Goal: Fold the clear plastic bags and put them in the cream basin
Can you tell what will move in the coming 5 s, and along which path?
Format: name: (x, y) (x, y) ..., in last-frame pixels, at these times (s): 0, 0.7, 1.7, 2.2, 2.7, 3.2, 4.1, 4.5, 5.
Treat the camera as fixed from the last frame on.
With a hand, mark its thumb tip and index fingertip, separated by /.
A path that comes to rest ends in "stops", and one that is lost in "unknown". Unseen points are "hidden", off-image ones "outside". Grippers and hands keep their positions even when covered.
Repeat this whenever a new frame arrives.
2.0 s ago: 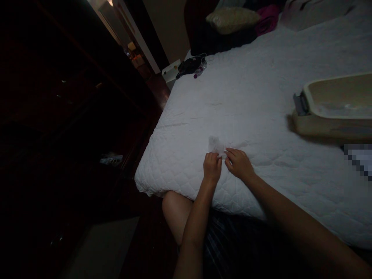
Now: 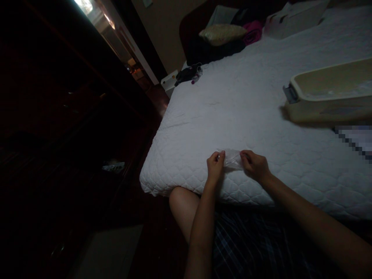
clear plastic bag: (233, 159) (236, 154) (231, 157) (225, 152) (227, 155) (229, 159) (235, 163) (225, 166) (227, 164)
left hand: (225, 151)/(222, 161) (228, 154)/(226, 148) (222, 150)/(219, 152) (211, 147)/(209, 150) (217, 148)/(214, 151) (213, 149)/(210, 150) (230, 162)/(230, 156) (216, 150)/(219, 155) (218, 153)/(218, 158)
right hand: (241, 155)/(239, 154) (250, 151)/(247, 150) (249, 152)/(245, 150) (240, 157)/(246, 149) (240, 162)/(231, 159) (244, 160)/(240, 159) (243, 160)/(240, 153) (241, 161)/(249, 147) (245, 154)/(251, 142)

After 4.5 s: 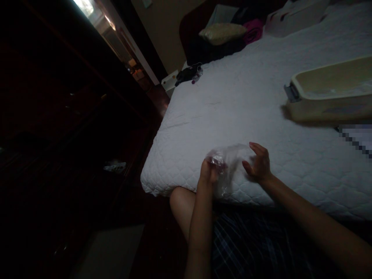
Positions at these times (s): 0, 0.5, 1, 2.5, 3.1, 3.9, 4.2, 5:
clear plastic bag: (226, 166) (228, 164) (230, 168) (238, 160) (239, 158) (248, 162) (250, 168) (254, 171)
left hand: (216, 150)/(219, 155) (218, 153)/(218, 158) (220, 156)/(222, 160) (219, 151)/(219, 153) (219, 149)/(219, 153) (227, 157)/(231, 154) (233, 158)/(235, 161) (233, 156)/(233, 158)
right hand: (241, 161)/(249, 147) (245, 154)/(251, 142) (241, 150)/(238, 150) (257, 142)/(255, 140) (256, 144)/(259, 147) (262, 147)/(265, 147) (260, 151)/(259, 151) (265, 140)/(267, 141)

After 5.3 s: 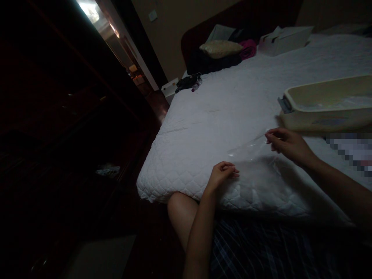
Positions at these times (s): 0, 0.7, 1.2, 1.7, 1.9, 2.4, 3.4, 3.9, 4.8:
clear plastic bag: (258, 170) (251, 162) (249, 160) (247, 160) (248, 160) (246, 162) (243, 156) (245, 158) (246, 157)
left hand: (237, 167)/(234, 167) (238, 169)/(233, 162) (230, 166)/(230, 163) (238, 172)/(235, 161) (237, 170)/(234, 159) (237, 170)/(235, 161) (238, 172)/(234, 160) (237, 172)/(232, 158) (229, 171)/(231, 161)
right hand: (264, 135)/(265, 136) (245, 135)/(246, 131) (245, 136)/(244, 135) (241, 132)/(239, 130) (240, 130)/(240, 133) (233, 134)/(236, 135) (247, 133)/(244, 129) (265, 161)/(258, 152) (270, 157)/(266, 148)

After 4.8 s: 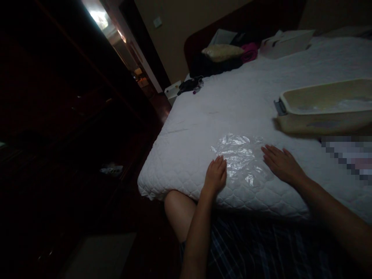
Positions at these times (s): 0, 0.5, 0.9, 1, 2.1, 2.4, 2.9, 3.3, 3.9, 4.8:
left hand: (225, 170)/(227, 161) (226, 173)/(230, 169) (226, 173)/(229, 169) (226, 173)/(229, 169) (226, 173)/(229, 169) (226, 173)/(229, 170) (226, 173)/(229, 169) (226, 173)/(229, 169) (226, 172)/(228, 164) (231, 174)/(232, 172)
right hand: (265, 158)/(262, 149) (260, 163)/(254, 155) (243, 173)/(235, 169) (242, 174)/(235, 170) (244, 177)/(234, 173) (240, 184)/(230, 182) (237, 188)/(229, 181) (238, 184)/(231, 183) (234, 166)/(229, 164) (234, 159)/(231, 155)

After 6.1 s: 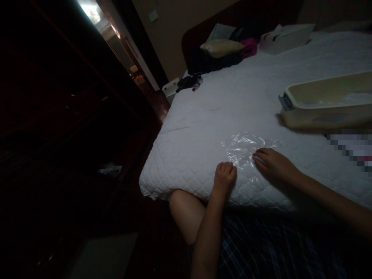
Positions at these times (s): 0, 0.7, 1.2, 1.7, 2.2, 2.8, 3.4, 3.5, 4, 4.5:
left hand: (235, 170)/(236, 169) (241, 174)/(241, 170) (241, 174)/(242, 170) (242, 175)/(241, 171) (241, 175)/(242, 171) (241, 175)/(241, 171) (242, 174)/(242, 170) (242, 174)/(243, 170) (241, 175)/(241, 172) (244, 175)/(245, 171)
right hand: (254, 159)/(252, 158) (259, 174)/(248, 172) (259, 174)/(249, 171) (249, 163)/(244, 159) (247, 159)/(248, 157) (244, 157)/(244, 157) (242, 160)/(239, 159) (242, 160)/(238, 159) (248, 157)/(243, 155) (274, 167)/(267, 163)

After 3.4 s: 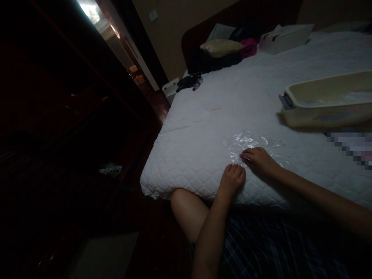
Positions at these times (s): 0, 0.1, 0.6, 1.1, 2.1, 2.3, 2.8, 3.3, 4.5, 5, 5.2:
left hand: (243, 173)/(243, 169) (243, 173)/(244, 168) (242, 173)/(242, 171) (245, 173)/(246, 170) (251, 177)/(251, 170) stops
right hand: (243, 159)/(240, 158) (243, 159)/(240, 158) (249, 156)/(244, 154) (275, 166)/(268, 162) (265, 167)/(259, 165) (259, 164)/(257, 163) (257, 162)/(256, 159) (257, 162)/(253, 161) (252, 161)/(243, 159) (258, 155)/(251, 151) (272, 155)/(266, 152)

